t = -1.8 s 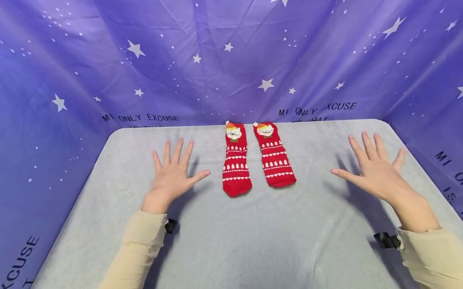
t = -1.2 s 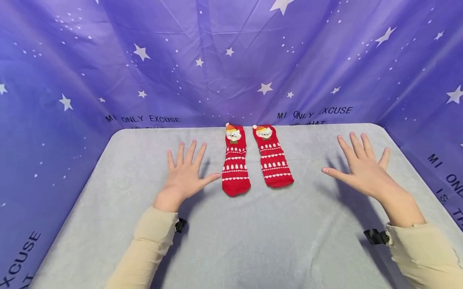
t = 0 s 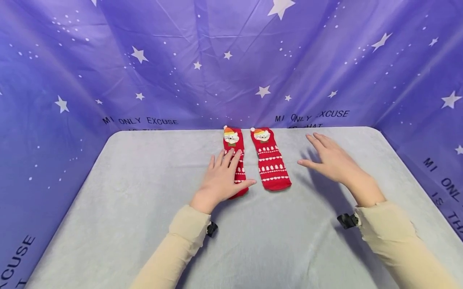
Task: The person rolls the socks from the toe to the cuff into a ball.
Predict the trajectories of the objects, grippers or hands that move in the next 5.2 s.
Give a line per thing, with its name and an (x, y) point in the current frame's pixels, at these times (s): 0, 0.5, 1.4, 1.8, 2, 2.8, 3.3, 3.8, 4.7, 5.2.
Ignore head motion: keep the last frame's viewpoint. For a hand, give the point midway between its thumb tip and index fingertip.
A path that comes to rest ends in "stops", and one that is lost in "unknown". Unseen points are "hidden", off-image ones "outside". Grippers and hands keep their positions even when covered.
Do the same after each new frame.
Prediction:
red Christmas sock: (271, 160) (271, 160) (269, 156) (269, 150) (269, 151) (257, 152) (239, 156) (235, 163) stops
left hand: (250, 166) (259, 164) (275, 177) (275, 178) (275, 179) (247, 173) (228, 179) (223, 184) (231, 193) (231, 197)
right hand: (307, 148) (289, 137) (274, 133) (273, 130) (274, 128) (269, 123) (252, 127) (248, 134) (252, 176) (249, 194)

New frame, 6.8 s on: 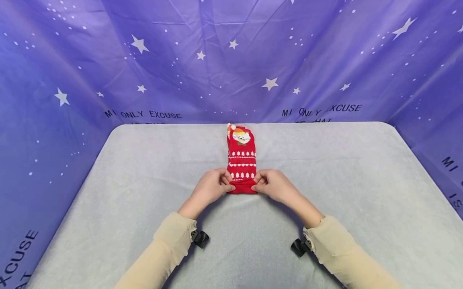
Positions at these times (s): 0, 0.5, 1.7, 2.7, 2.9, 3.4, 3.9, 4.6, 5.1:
left hand: (235, 187) (235, 190) (235, 185) (234, 183) (234, 185) (233, 186) (232, 179) (230, 175) (233, 177)
right hand: (258, 188) (256, 190) (259, 186) (261, 183) (260, 183) (259, 186) (260, 180) (260, 172) (258, 179)

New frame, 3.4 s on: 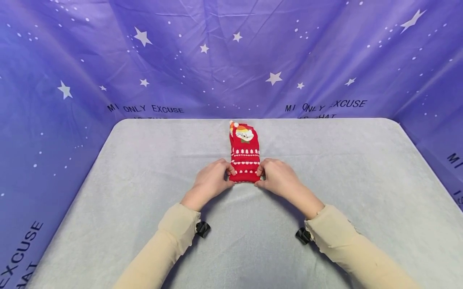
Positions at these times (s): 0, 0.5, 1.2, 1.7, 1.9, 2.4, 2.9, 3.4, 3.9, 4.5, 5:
left hand: (236, 181) (235, 174) (232, 170) (236, 173) (236, 173) (236, 170) (238, 174) (236, 171) stops
right hand: (262, 182) (262, 176) (263, 168) (261, 174) (259, 174) (260, 168) (263, 173) (263, 168) (262, 166) (259, 169) (260, 164)

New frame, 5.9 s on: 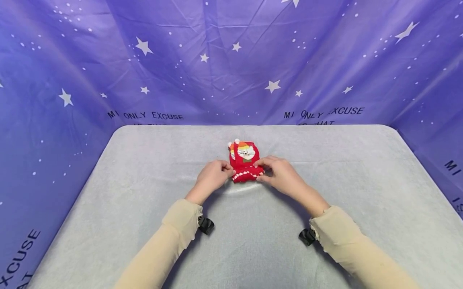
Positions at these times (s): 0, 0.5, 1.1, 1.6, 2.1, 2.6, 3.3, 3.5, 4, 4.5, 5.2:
red Christmas sock: (247, 161) (247, 161) (249, 160) (248, 160) (248, 157) (248, 155) (247, 152) (248, 151) (246, 149) (244, 149) (247, 154)
red Christmas sock: (246, 166) (246, 166) (247, 166) (247, 165) (246, 162) (246, 160) (246, 156) (246, 156) (245, 153) (244, 150) (247, 155)
left hand: (237, 174) (240, 174) (240, 170) (238, 167) (242, 168) (239, 165) (238, 155) (241, 155) (239, 152) (237, 147) (249, 152)
right hand: (260, 172) (261, 174) (262, 169) (260, 171) (260, 165) (258, 163) (259, 153) (260, 153) (258, 153) (255, 148) (254, 152)

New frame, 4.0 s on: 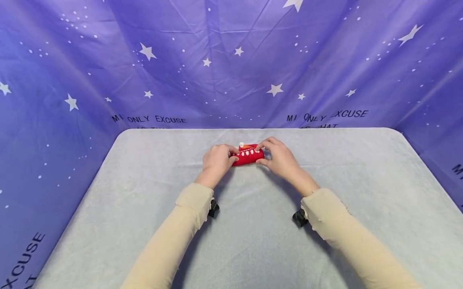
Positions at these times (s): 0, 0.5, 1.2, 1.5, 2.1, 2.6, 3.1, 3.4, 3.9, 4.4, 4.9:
red Christmas sock: (248, 153) (247, 152) (250, 157) (252, 164) (253, 170) (254, 172) (257, 173) (256, 174) (254, 175) (257, 182) (262, 187)
red Christmas sock: (247, 157) (246, 154) (250, 158) (252, 166) (251, 173) (251, 175) (256, 177) (254, 178) (253, 179) (253, 186) (256, 195)
left hand: (241, 155) (239, 150) (252, 156) (256, 162) (256, 165) (254, 164) (255, 172) (257, 172) (255, 167) (257, 175) (263, 186)
right hand: (260, 156) (257, 151) (256, 155) (260, 159) (272, 164) (270, 167) (266, 170) (264, 170) (263, 173) (270, 171) (271, 169)

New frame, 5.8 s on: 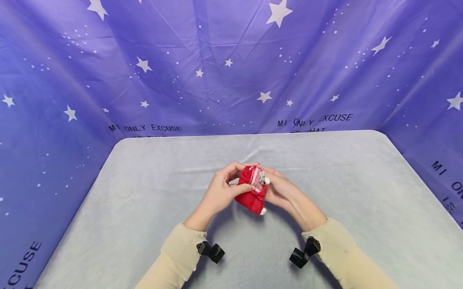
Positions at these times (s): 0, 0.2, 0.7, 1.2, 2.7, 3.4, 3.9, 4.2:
red Christmas sock: (254, 185) (251, 185) (243, 181) (239, 180) (233, 172) (231, 167) (229, 171) (233, 175)
red Christmas sock: (251, 193) (249, 193) (241, 189) (237, 187) (232, 176) (229, 172) (226, 176) (230, 178)
left hand: (255, 181) (252, 179) (243, 176) (237, 174) (237, 167) (232, 162) (233, 166) (236, 171)
right hand: (255, 167) (255, 169) (258, 173) (257, 187) (250, 180) (251, 179) (255, 174) (255, 171)

